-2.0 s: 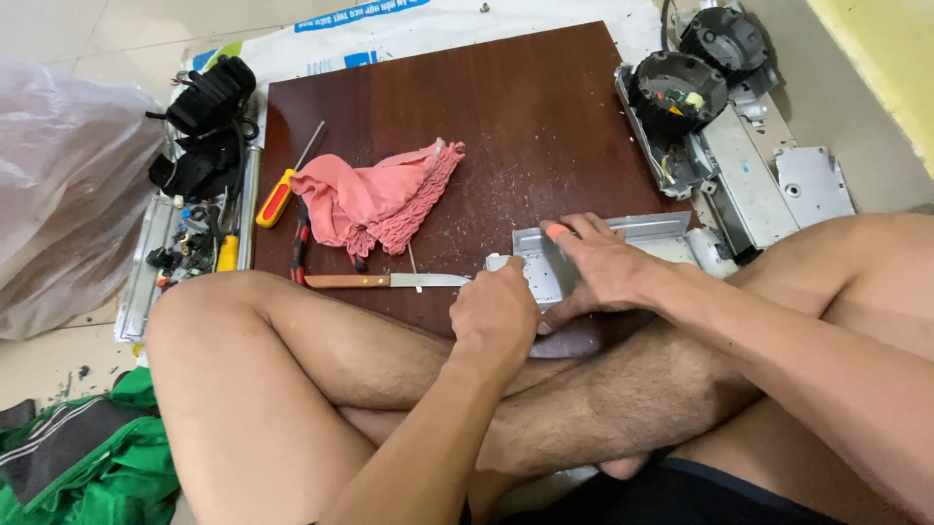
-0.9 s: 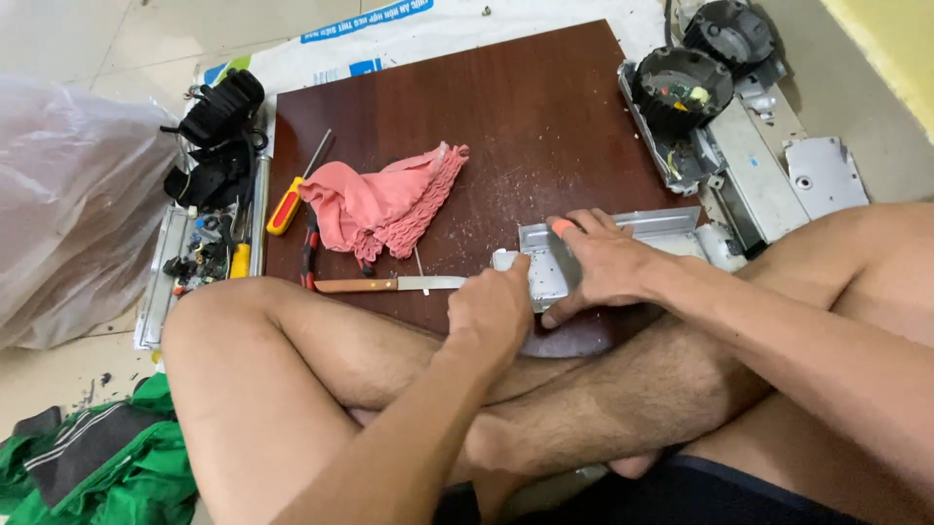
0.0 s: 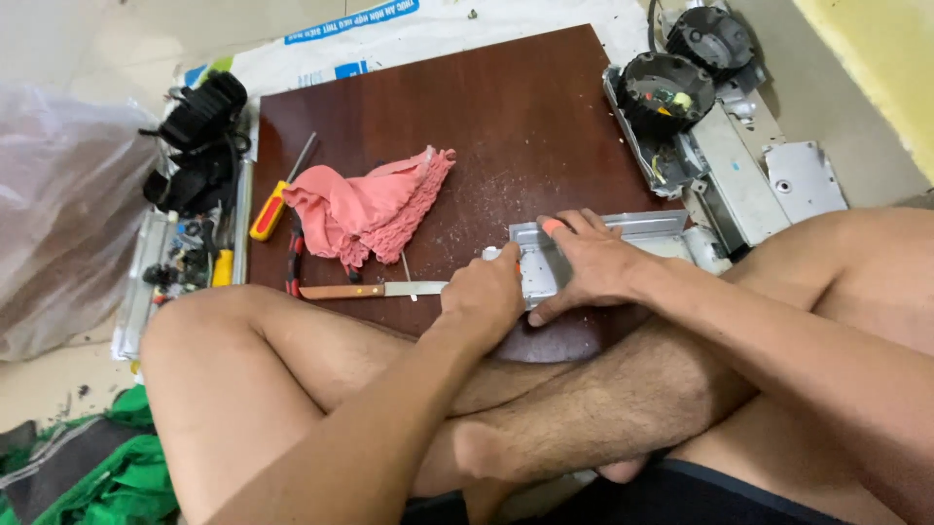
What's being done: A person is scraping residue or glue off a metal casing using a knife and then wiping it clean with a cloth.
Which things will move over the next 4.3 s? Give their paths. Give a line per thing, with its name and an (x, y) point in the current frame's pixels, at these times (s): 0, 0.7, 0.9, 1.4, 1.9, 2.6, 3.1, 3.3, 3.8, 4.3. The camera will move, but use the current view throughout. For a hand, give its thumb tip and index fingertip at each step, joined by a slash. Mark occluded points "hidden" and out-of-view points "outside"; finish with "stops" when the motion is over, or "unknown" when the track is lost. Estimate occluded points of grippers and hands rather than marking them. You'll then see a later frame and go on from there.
left hand: (510, 282)/(511, 265) (492, 287)/(500, 277) (511, 281)/(509, 269) (507, 280)/(505, 267) (481, 303)/(485, 288) (493, 292)/(504, 282) (479, 285)/(486, 273) (482, 291)/(491, 278) (481, 303)/(490, 293) (483, 304)/(495, 296)
right hand: (532, 321)/(542, 219) (533, 325)/(540, 222) (533, 324)/(539, 222) (528, 324)/(539, 222) (567, 350)/(527, 238) (555, 359)/(522, 246) (533, 320)/(532, 218) (528, 322)/(528, 219) (531, 325)/(528, 223) (532, 330)/(528, 221)

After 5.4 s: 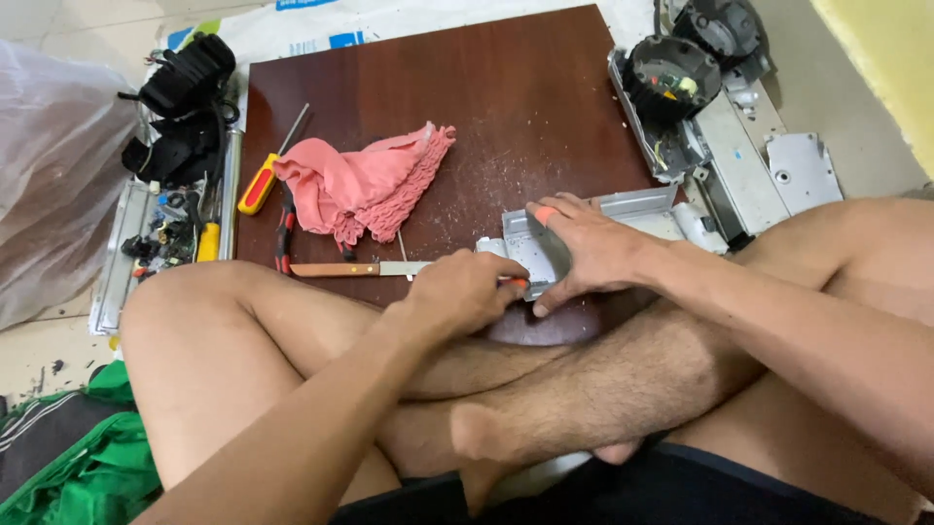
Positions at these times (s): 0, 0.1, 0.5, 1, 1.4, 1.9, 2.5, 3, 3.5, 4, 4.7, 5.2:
silver metal casing: (593, 241) (593, 241) (601, 235) (595, 230) (575, 206) (543, 229) (537, 233) (537, 233) (536, 232) (538, 234) (533, 228) (536, 225)
wooden-handled knife: (378, 268) (378, 268) (378, 268) (391, 262) (391, 235) (429, 194) (431, 200) (438, 184) (420, 197) (435, 209) (476, 231) (485, 244)
blue and orange screwdriver: (509, 284) (492, 275) (422, 241) (331, 242) stops
left hand: (514, 291)/(522, 280) (493, 284)/(502, 272) (421, 247)/(429, 238) (398, 263)/(407, 249) (403, 237)/(404, 234) (454, 174)/(454, 186) (461, 189)/(452, 200) (481, 189)/(466, 198) (445, 186)/(441, 202) (470, 192)/(459, 207) (473, 196)/(475, 201) (477, 210)/(476, 218)
right hand: (534, 317)/(527, 203) (536, 317)/(526, 204) (524, 271)/(549, 185) (598, 204)/(614, 191) (607, 193)/(621, 179) (562, 215)/(573, 200) (557, 217)/(567, 208) (556, 214)/(565, 208) (558, 214)/(566, 208) (558, 217)/(567, 209) (567, 207)/(571, 202) (566, 210)/(568, 205)

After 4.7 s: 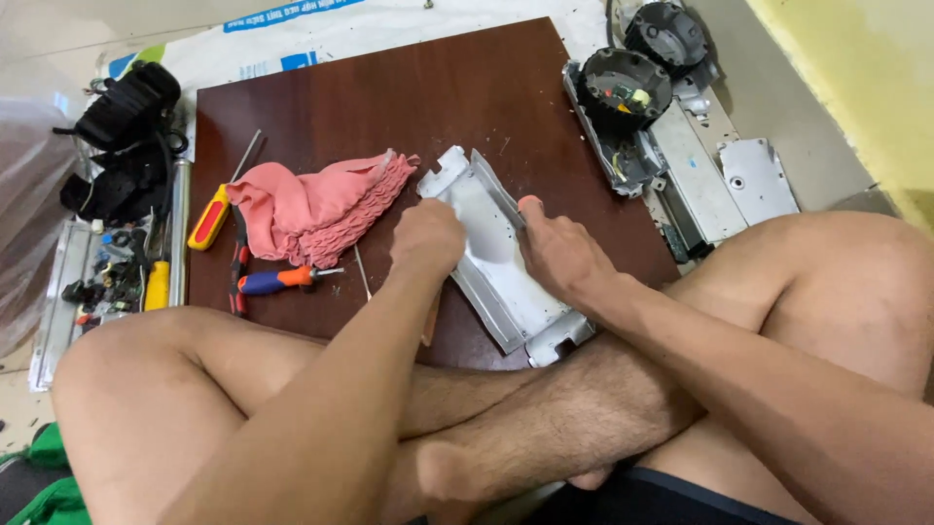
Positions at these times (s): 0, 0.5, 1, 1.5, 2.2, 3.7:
silver metal casing: (496, 255) (498, 253) (496, 253) (493, 256) (508, 239) (523, 240)
wooden-handled knife: (435, 265) (441, 281) (439, 275) (410, 250) (462, 270) (411, 305)
left hand: (436, 224)/(439, 228) (439, 239)/(440, 246) (433, 231)/(436, 241) (409, 222)/(415, 226) (487, 242)/(475, 253) (455, 278)/(455, 286)
right hand: (529, 234)/(533, 228) (528, 237)/(530, 231) (535, 246)/(524, 233) (526, 242)/(525, 237) (539, 232)/(547, 204) (562, 230)/(562, 217)

